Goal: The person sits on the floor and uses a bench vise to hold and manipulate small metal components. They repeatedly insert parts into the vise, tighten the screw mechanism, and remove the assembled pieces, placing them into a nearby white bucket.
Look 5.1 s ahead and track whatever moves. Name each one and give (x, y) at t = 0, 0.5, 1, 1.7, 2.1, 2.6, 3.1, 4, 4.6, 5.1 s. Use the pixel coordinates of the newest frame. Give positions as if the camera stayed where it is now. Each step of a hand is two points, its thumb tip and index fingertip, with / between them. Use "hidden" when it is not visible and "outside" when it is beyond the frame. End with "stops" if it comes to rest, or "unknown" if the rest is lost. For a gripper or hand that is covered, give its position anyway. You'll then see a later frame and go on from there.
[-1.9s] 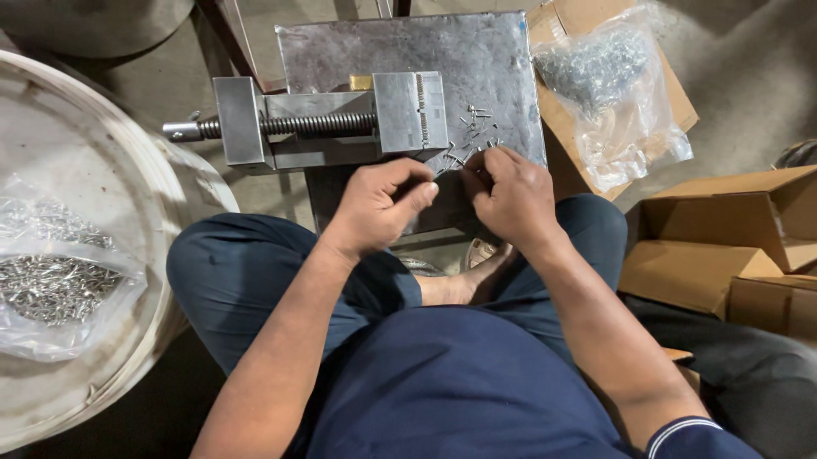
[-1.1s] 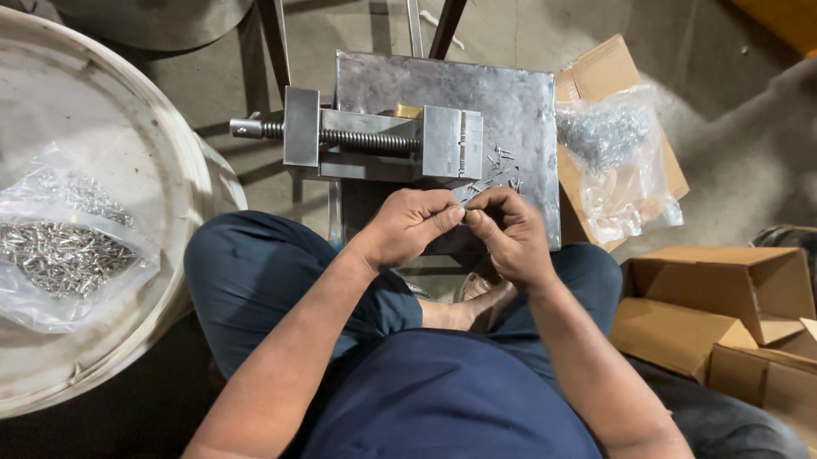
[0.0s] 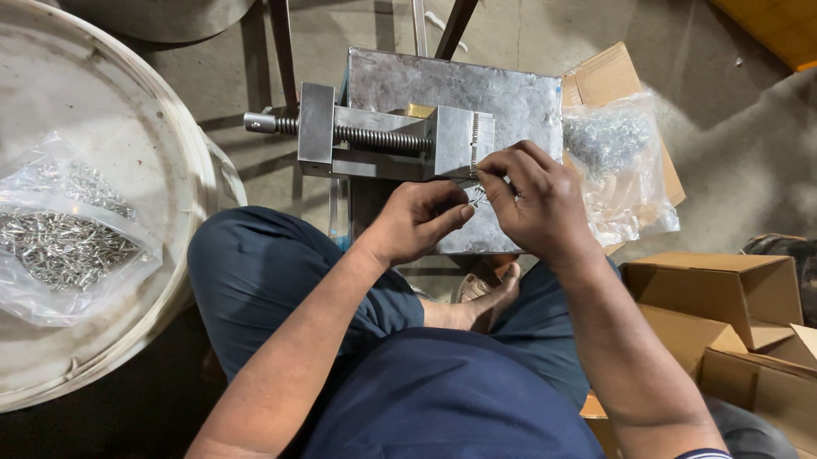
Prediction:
small metal pin: hidden hidden hidden (478, 210) (471, 213) (484, 179) (476, 171) hidden hidden hidden
left hand: (470, 213)/(466, 214) (469, 214)/(465, 214) (468, 215)/(464, 212) (480, 221)/(472, 216) (462, 232)/(463, 220) (468, 233)/(464, 227) (468, 227)/(465, 221) (465, 242)/(460, 235) (475, 238)/(475, 230) (473, 234)/(469, 231)
right hand: (485, 174)/(487, 167) (510, 214)/(512, 199) (482, 212)/(481, 199) (492, 208)/(490, 208) (477, 216)/(481, 213) (493, 183)/(502, 179) (489, 172)/(496, 166) (473, 235)/(471, 224) (484, 228)/(482, 225) (481, 231)/(485, 223)

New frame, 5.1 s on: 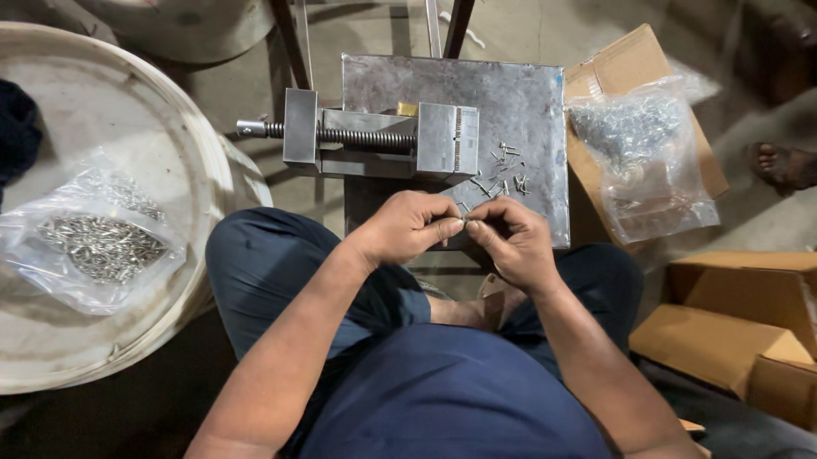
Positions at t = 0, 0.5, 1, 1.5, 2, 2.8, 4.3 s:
small metal pin: (465, 222) (454, 175) (455, 172) (459, 171) (453, 172) (452, 172) hidden
left hand: (460, 228)/(457, 225) (436, 191)/(424, 194) (445, 185)/(422, 200) (436, 188)/(420, 199) (439, 194)/(420, 203) (438, 197)/(417, 204) (231, 132)/(279, 158)
right hand: (470, 225)/(474, 217) (459, 178)/(463, 170) (458, 176)/(463, 169) (460, 177)/(481, 155) (453, 176)/(462, 173) (450, 176)/(462, 168) (444, 184)/(467, 82)

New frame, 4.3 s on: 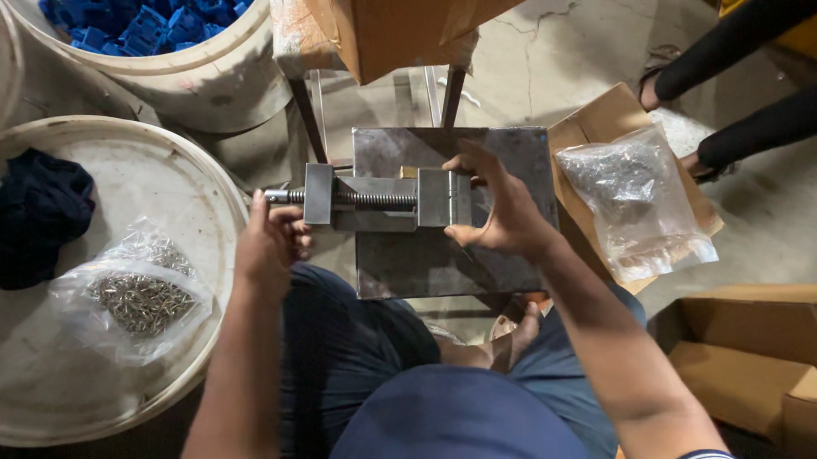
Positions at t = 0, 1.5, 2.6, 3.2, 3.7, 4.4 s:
brass bar: (408, 172) (408, 172) (406, 172) (501, 155) (483, 155) (477, 178)
left hand: (257, 197)/(299, 217) (287, 147)/(283, 169) (295, 142)/(275, 153) (433, 234)/(433, 179) (437, 226)/(437, 178) (431, 226)/(432, 182)
right hand: (449, 235)/(463, 147) (407, 237)/(420, 151) (375, 159)/(370, 178) (552, 84)/(519, 122) (497, 101)/(482, 150) (485, 135)/(481, 176)

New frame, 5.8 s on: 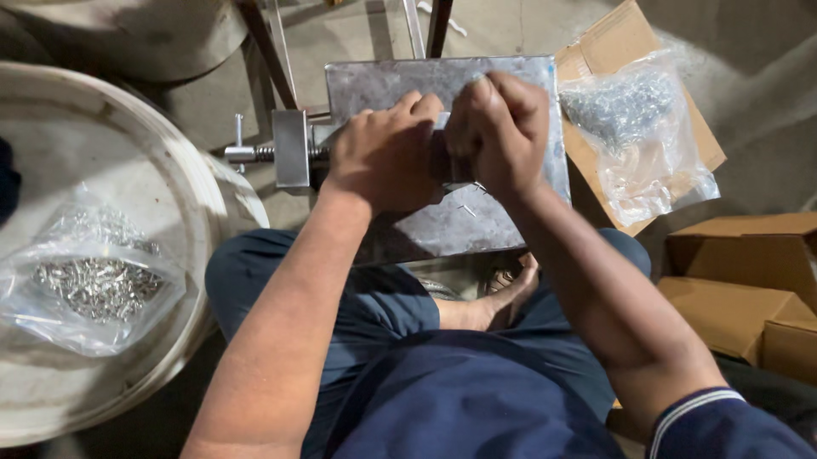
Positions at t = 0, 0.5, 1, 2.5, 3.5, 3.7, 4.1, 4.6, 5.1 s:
brass bar: hidden hidden (549, 141) (506, 128) (498, 125) (482, 101) (455, 86) (404, 111) (398, 113)
left hand: (434, 166)/(426, 122) (431, 173)/(422, 124) (419, 174)/(426, 119) (432, 117)/(426, 119) (442, 121)/(424, 123) (442, 128)/(422, 127) (431, 126)/(426, 98) (348, 166)/(314, 133) (202, 99)/(164, 71)
right hand: (484, 82)/(477, 128) (472, 36)/(463, 86) (626, 83)/(579, 130) (488, 125)/(509, 92) (471, 127)/(487, 108) (459, 116)/(473, 78) (424, 49)/(422, 10) (387, 135)/(395, 81) (383, 186)/(404, 107)

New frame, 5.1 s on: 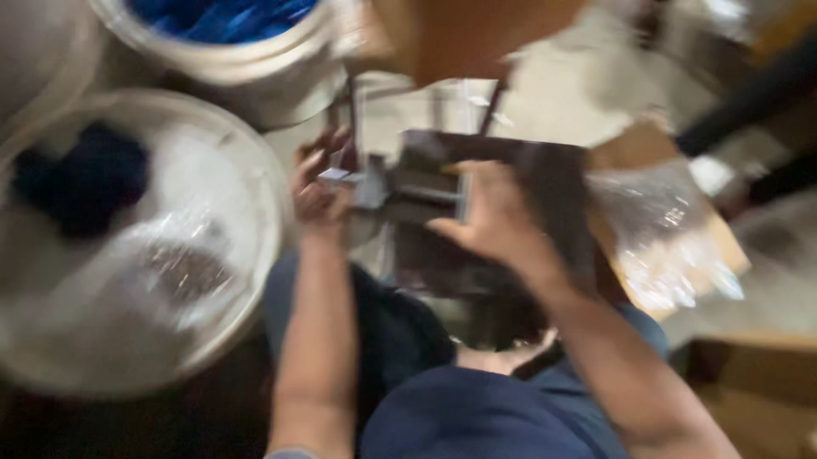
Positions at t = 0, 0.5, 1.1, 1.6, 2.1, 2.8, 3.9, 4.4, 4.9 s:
left hand: (313, 137)/(295, 115) (253, 124)/(296, 86) (250, 121)/(312, 105) (365, 100)/(372, 114) (238, 96)/(278, 103) (299, 23)/(289, 14) (310, 198)/(293, 161) (327, 174)/(319, 150) (431, 234)/(476, 262)
right hand: (429, 224)/(457, 164) (443, 220)/(469, 159) (448, 218)/(467, 162) (444, 216)/(463, 159) (445, 220)/(470, 161) (444, 219)/(466, 163) (512, 265)/(578, 203) (501, 276)/(546, 224) (484, 258)/(517, 168)

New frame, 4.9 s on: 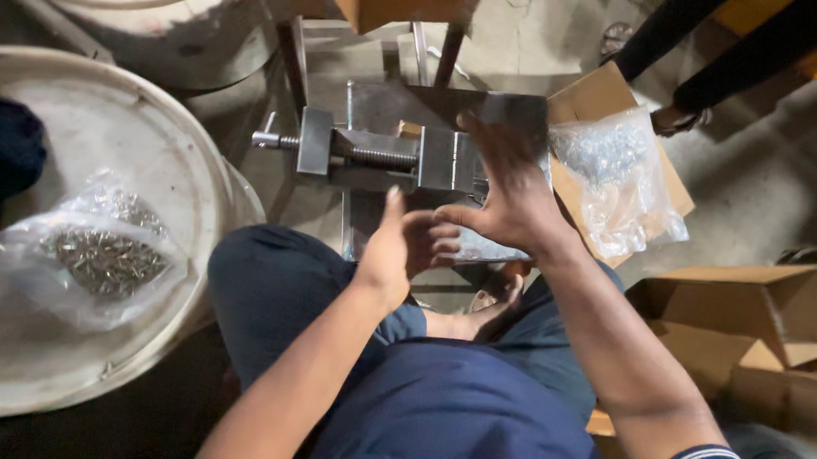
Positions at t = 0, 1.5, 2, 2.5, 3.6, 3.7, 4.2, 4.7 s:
handful of assembled metal pins: (454, 161) (437, 220) (444, 221) (398, 223) hidden hidden hidden hidden
left hand: (388, 196)/(437, 223) (425, 201)/(457, 206) (446, 204)/(453, 208) (391, 206)/(406, 212) (123, 222)/(121, 225) (129, 220)/(129, 226) (135, 250)/(118, 254) (270, 214)/(263, 207)
right hand: (445, 218)/(473, 118) (515, 244)/(539, 201) (510, 240)/(520, 204) (526, 224)/(533, 202) (514, 233)/(516, 220) (508, 236)/(511, 224) (476, 222)/(489, 220) (479, 221)/(492, 211)

